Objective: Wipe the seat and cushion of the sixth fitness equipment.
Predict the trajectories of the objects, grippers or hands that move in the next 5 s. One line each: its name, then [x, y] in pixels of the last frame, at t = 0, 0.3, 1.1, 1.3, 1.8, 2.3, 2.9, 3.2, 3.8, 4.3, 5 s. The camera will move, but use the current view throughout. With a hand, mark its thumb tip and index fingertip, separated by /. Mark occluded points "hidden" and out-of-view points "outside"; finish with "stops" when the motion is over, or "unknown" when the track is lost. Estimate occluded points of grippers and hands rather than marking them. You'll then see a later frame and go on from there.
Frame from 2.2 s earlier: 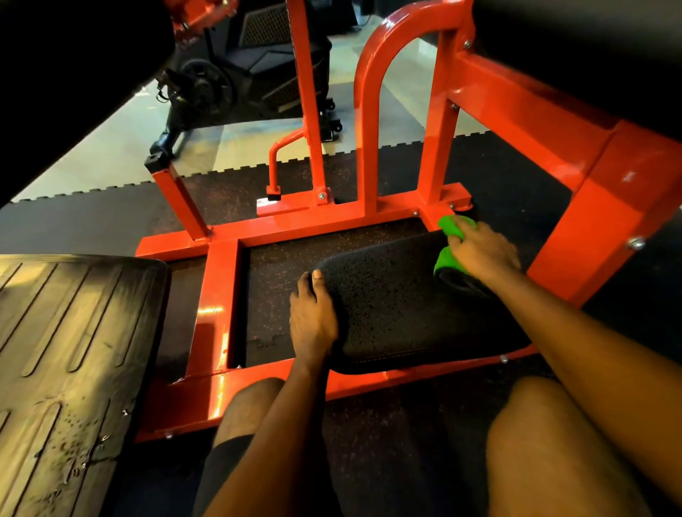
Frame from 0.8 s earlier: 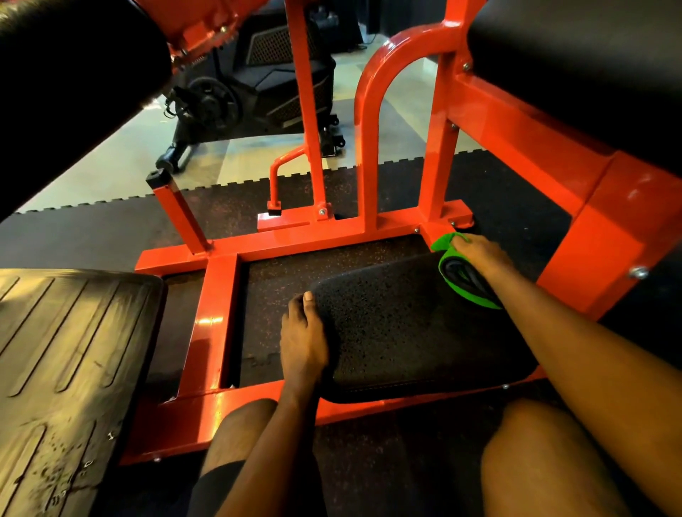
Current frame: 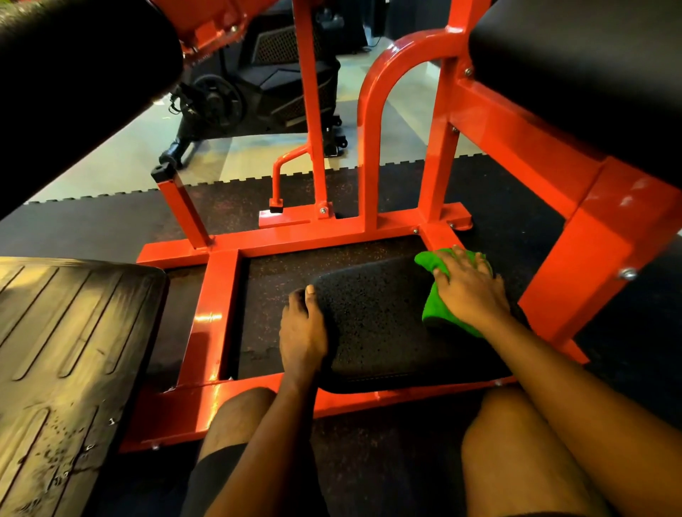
green and dark gray cleaning cloth: [452, 290] [441, 289] [435, 336] [466, 332] [445, 329] [468, 338] [440, 348] [468, 297] [468, 327] [469, 327] [459, 306]
right hand: [437, 270]/[438, 253] [420, 274]/[417, 253] [428, 323]/[425, 287] [469, 304]/[475, 278] [435, 322]/[425, 285] [460, 325]/[478, 293] [439, 321]/[455, 313] [486, 264]/[487, 261] [412, 313]/[450, 285] [416, 315]/[454, 279] [417, 302]/[423, 267]

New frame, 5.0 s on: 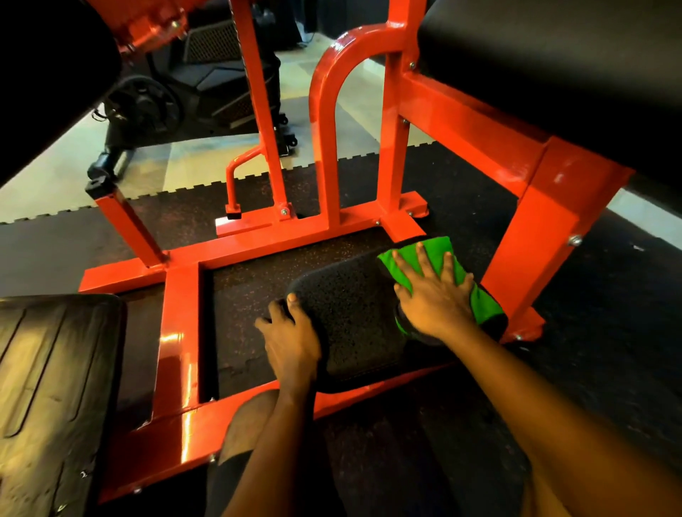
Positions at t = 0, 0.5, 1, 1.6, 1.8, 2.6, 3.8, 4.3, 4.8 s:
green and dark gray cleaning cloth: [437, 288] [420, 256] [456, 294] [462, 283] [474, 321] [435, 334] [376, 266] [383, 278] [403, 305]
left hand: [289, 297]/[287, 303] [289, 296]/[286, 301] [290, 297]/[286, 301] [289, 298]/[287, 304] [289, 298]/[289, 305] [283, 299]/[283, 299] [279, 300]/[282, 299] stops
right hand: [397, 290]/[399, 256] [381, 240]/[384, 226] [419, 275]/[426, 249] [462, 269]/[467, 268] [477, 303]/[486, 292] [394, 327]/[396, 293] [334, 263]/[333, 243] [339, 279]/[333, 256] [372, 328]/[360, 297]

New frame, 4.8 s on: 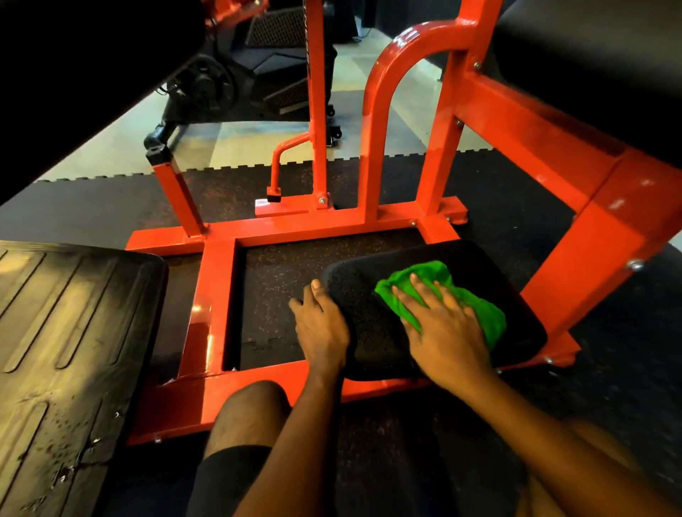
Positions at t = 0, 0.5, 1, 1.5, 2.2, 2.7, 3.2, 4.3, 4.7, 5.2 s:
green and dark gray cleaning cloth: [439, 306] [428, 291] [405, 335] [376, 321] [372, 327] [364, 321] [361, 304] [352, 318] [339, 308] [321, 303]
left hand: [313, 284]/[313, 281] [316, 280]/[317, 284] [298, 286]/[310, 275] [365, 264]/[352, 264] [392, 250]/[384, 246] [417, 312]/[384, 276] [420, 301]/[383, 266] [364, 309]/[352, 281] [347, 305]/[326, 281] [323, 277]/[315, 284]
right hand: [404, 323]/[396, 292] [385, 289]/[380, 266] [407, 292]/[410, 277] [430, 276]/[431, 291] [468, 306]/[469, 298] [467, 303]/[467, 300] [467, 305]/[469, 301] stops

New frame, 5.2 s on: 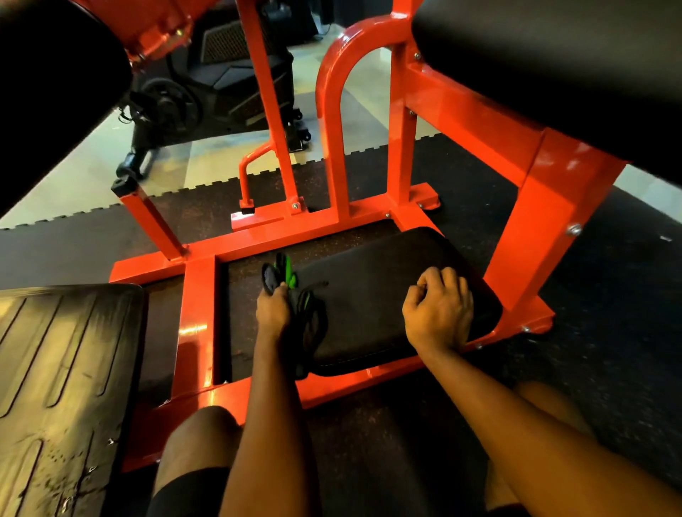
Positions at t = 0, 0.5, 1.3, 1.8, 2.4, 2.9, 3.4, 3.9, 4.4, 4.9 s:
green and dark gray cleaning cloth: [292, 307] [299, 342] [317, 278] [334, 262] [330, 267] [357, 278] [354, 272] [432, 245] [431, 244] [455, 289]
left hand: [289, 283]/[285, 290] [300, 328]/[282, 316] [326, 248]/[315, 248] [343, 247]/[340, 242] [368, 237]/[358, 235] [297, 260]/[301, 260] [293, 264]/[296, 271] stops
right hand: [424, 288]/[424, 290] [423, 290]/[423, 290] [422, 289]/[423, 291] [428, 289]/[426, 292] [430, 286]/[430, 284] [362, 260]/[371, 244] [324, 247]/[335, 247] [405, 223]/[420, 225] [416, 224]/[415, 227] [462, 270]/[471, 263]

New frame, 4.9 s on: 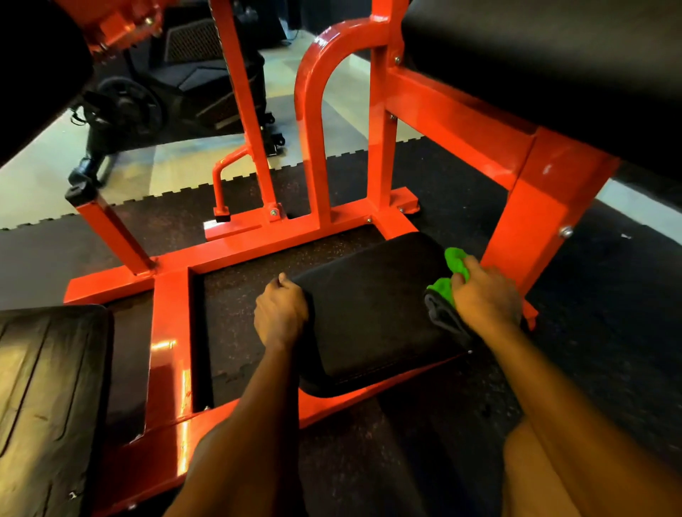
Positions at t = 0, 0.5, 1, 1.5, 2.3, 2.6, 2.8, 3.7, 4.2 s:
green and dark gray cleaning cloth: [452, 295] [456, 301] [434, 336] [457, 334] [393, 352] [326, 358] [328, 350] [217, 337] outside
left hand: [281, 276]/[284, 284] [282, 277]/[283, 287] [283, 276]/[283, 282] [282, 277]/[283, 280] [267, 289]/[274, 297] [214, 299]/[229, 316] [220, 299]/[234, 322] outside outside
right hand: [459, 275]/[466, 268] [466, 283]/[463, 262] [428, 331]/[432, 302] [457, 322]/[478, 305] [360, 354]/[355, 330] [282, 375]/[272, 351] [279, 374]/[269, 350] [190, 285]/[177, 273] outside

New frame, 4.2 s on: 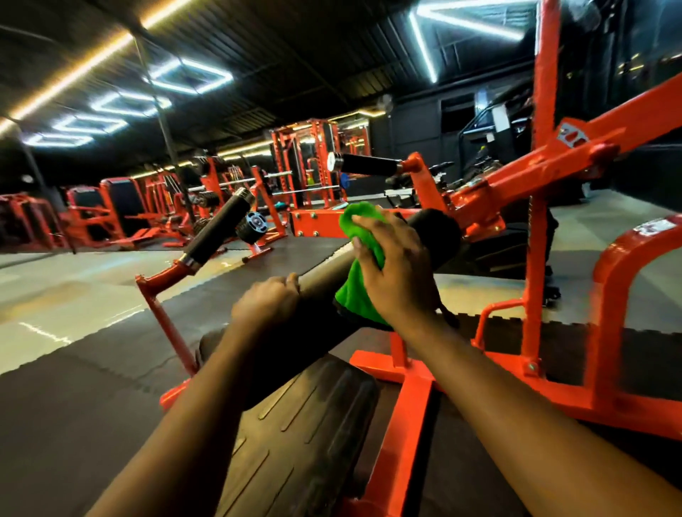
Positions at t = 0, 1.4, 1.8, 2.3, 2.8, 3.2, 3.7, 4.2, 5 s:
green and dark gray cleaning cloth: [368, 267] [404, 232] [375, 256] [355, 262] [395, 234] [352, 272] [370, 260] [330, 260] [253, 341]
left hand: [292, 272]/[287, 289] [285, 273]/[288, 295] [286, 274]/[290, 294] [287, 274]/[288, 291] [288, 274]/[288, 289] [286, 276]/[285, 290] [285, 275]/[285, 290] [353, 247]/[320, 252] [289, 285]/[273, 296]
right hand: [355, 241]/[354, 222] [392, 217]/[392, 214] [363, 244]/[359, 238] [340, 248]/[340, 245] [383, 222]/[385, 216] [344, 263]/[337, 255] [358, 245]/[357, 241] [365, 237]/[364, 246] [366, 230]/[364, 240]

